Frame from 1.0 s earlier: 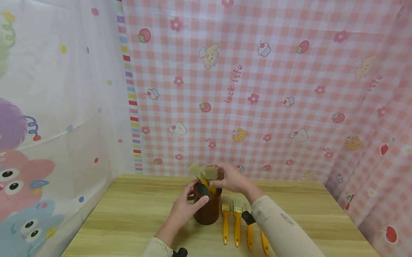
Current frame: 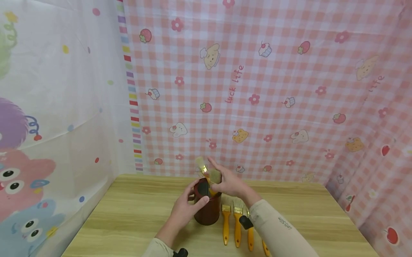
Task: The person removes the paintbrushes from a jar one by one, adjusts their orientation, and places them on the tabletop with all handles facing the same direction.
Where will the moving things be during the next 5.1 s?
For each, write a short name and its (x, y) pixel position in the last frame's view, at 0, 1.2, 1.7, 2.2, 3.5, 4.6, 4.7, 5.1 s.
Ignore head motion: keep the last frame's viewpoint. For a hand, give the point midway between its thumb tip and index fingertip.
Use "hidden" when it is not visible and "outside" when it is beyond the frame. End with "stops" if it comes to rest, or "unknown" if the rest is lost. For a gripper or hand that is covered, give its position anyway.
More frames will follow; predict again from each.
yellow-handled paintbrush: (214, 183) (220, 172) (265, 180) (283, 212) (282, 230) stops
narrow yellow-handled paintbrush: (207, 176) (200, 191) stops
right hand: (208, 170) (226, 149) (267, 156) (275, 186) (272, 206) (275, 198) (275, 194) (250, 177)

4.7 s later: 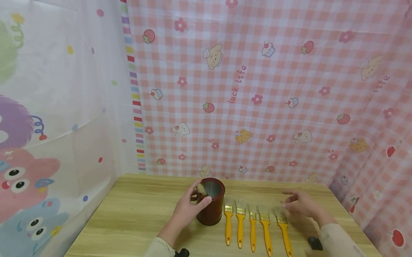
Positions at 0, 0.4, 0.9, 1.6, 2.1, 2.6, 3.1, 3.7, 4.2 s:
narrow yellow-handled paintbrush: (203, 191) (203, 191) (203, 191) (202, 189) (206, 182) (227, 169) (242, 174) (279, 190) (303, 227)
right hand: (277, 194) (252, 177) (209, 175) (199, 181) (202, 176) (229, 142) (242, 149) (276, 167) (292, 201)

